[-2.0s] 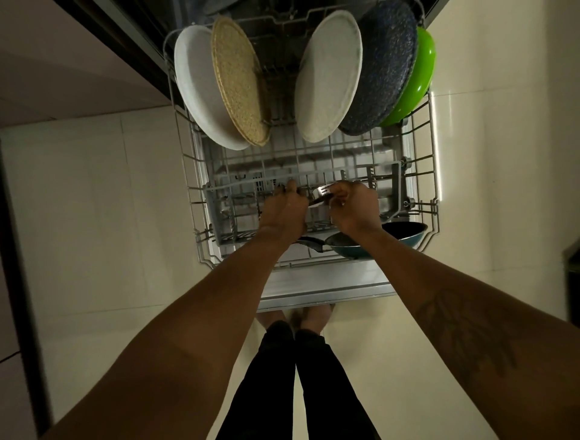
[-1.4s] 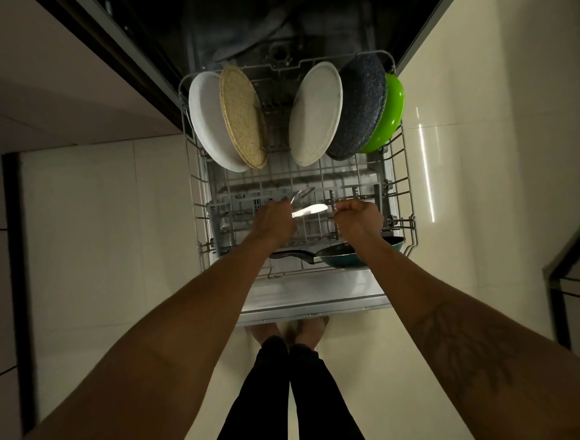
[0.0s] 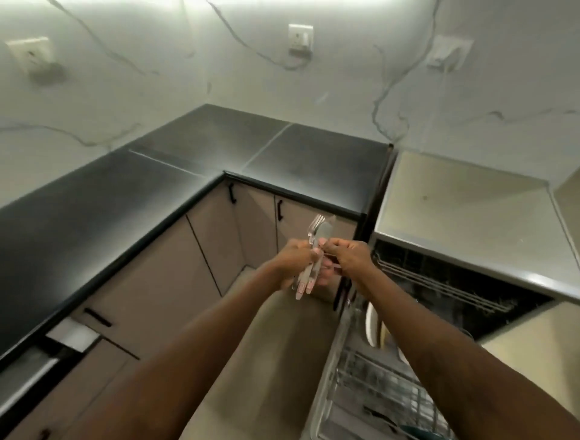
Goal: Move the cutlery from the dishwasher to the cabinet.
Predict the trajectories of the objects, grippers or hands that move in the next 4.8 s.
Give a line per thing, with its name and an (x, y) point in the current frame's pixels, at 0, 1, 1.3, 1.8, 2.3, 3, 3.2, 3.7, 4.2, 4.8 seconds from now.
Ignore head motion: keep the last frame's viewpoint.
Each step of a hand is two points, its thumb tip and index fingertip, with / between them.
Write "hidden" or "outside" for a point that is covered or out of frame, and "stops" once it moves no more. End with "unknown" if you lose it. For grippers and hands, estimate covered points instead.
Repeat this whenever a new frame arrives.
bunch of steel cutlery: (313, 254) (106, 77) (51, 22) outside outside outside outside outside outside outside
left hand: (314, 249)/(319, 257) (107, 64)/(119, 74) (54, 11)/(66, 21) outside outside outside outside outside outside outside
right hand: (316, 239)/(314, 245) (104, 62)/(106, 69) (54, 7)/(54, 16) outside outside outside outside outside outside outside

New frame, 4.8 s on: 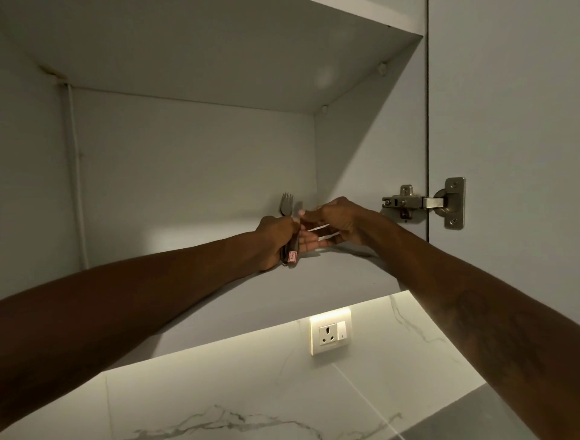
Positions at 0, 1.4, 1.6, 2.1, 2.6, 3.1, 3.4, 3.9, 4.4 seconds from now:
bunch of steel cutlery: (291, 232) (280, 240) (280, 240) (282, 238) (286, 229) (300, 232) (313, 241) (319, 247) (319, 248)
left hand: (301, 226)/(311, 233) (275, 238)/(290, 242) (277, 238)/(291, 243) (285, 233)/(294, 240) (290, 225)/(299, 228) (297, 229)/(306, 237) (308, 242)/(307, 248) (294, 248)/(290, 249) (295, 247)/(290, 247)
right hand: (299, 214)/(304, 225) (331, 228)/(327, 222) (331, 228)/(327, 222) (330, 230)/(327, 222) (299, 214)/(297, 227) (295, 225)/(297, 229) (308, 235)/(306, 240) (312, 236)/(324, 231) (312, 241)/(326, 230)

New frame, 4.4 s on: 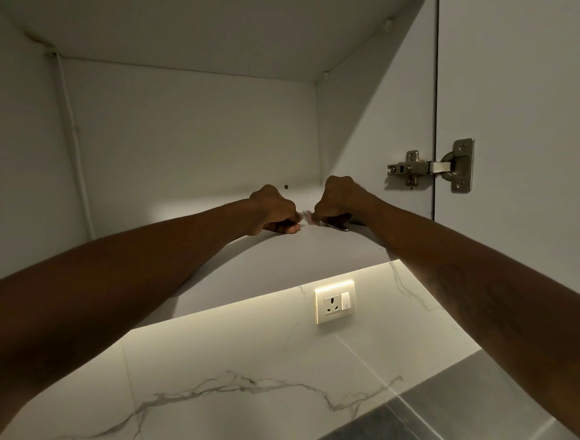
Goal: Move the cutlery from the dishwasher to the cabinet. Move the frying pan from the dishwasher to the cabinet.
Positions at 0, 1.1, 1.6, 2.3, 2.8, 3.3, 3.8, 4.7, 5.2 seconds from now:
bunch of steel cutlery: (323, 220) (325, 221) (337, 223) stops
left hand: (299, 219)/(294, 220) (302, 220)/(294, 222) (294, 238)/(285, 227) unknown
right hand: (316, 213)/(330, 202) (314, 217)/(332, 209) (380, 220)/(371, 228) unknown

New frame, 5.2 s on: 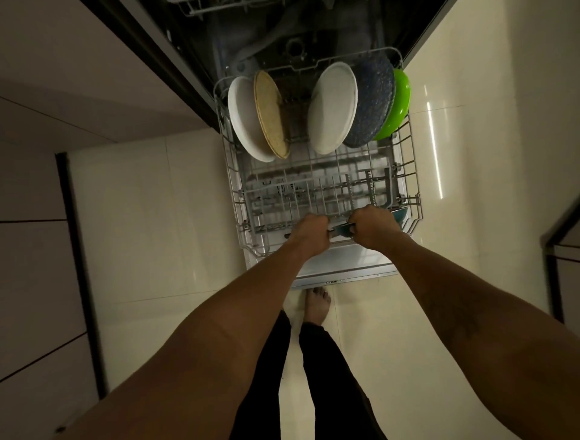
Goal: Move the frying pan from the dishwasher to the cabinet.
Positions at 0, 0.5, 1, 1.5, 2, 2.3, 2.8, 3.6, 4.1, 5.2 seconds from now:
teal frying pan: (372, 224) (368, 207) (401, 207) hidden hidden hidden hidden hidden hidden hidden
left hand: (325, 234)/(325, 231) (292, 229)/(305, 198) (184, 209)/(196, 174) unknown
right hand: (353, 230)/(357, 228) (372, 192)/(382, 207) (403, 74)/(387, 111) unknown

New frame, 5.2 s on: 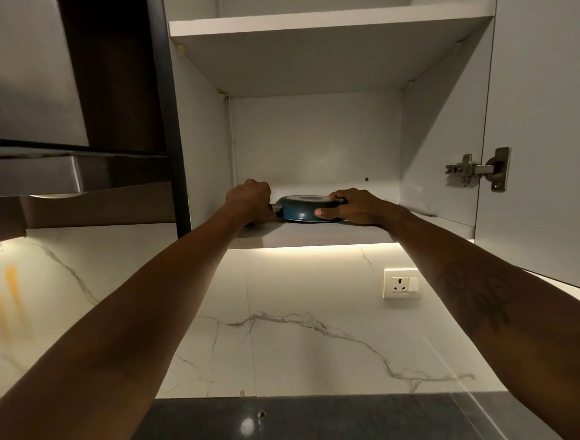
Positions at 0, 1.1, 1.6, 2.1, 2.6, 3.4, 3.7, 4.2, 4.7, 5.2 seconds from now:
tall brown cabinet door with grey inner face: (535, 132) (535, 132) (535, 132) (535, 132) (535, 132) hidden hidden hidden outside (242, 34)
left hand: (280, 218)/(261, 203) (310, 223)/(299, 216) (357, 257)/(355, 216) outside unknown
right hand: (318, 211)/(328, 207) (328, 208)/(349, 184) (364, 249)/(390, 209) outside unknown

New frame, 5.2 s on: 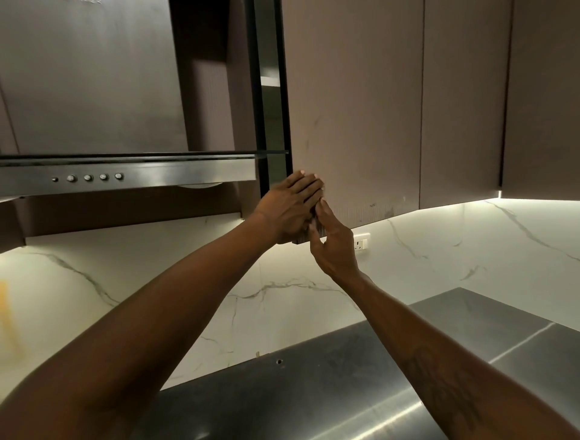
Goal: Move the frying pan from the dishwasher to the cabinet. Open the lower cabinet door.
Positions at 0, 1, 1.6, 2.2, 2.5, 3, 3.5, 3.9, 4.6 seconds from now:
tall brown cabinet door with grey inner face: (353, 109) (339, 125) (340, 119) (340, 119) (340, 119) (340, 119) hidden hidden hidden
left hand: (315, 218)/(323, 185) (288, 215)/(291, 188) (307, 226)/(318, 197) (466, 320)/(476, 277) outside outside outside outside outside
right hand: (306, 224)/(317, 198) (283, 223)/(290, 202) (325, 237)/(332, 213) (488, 332)/(503, 287) outside outside outside outside outside

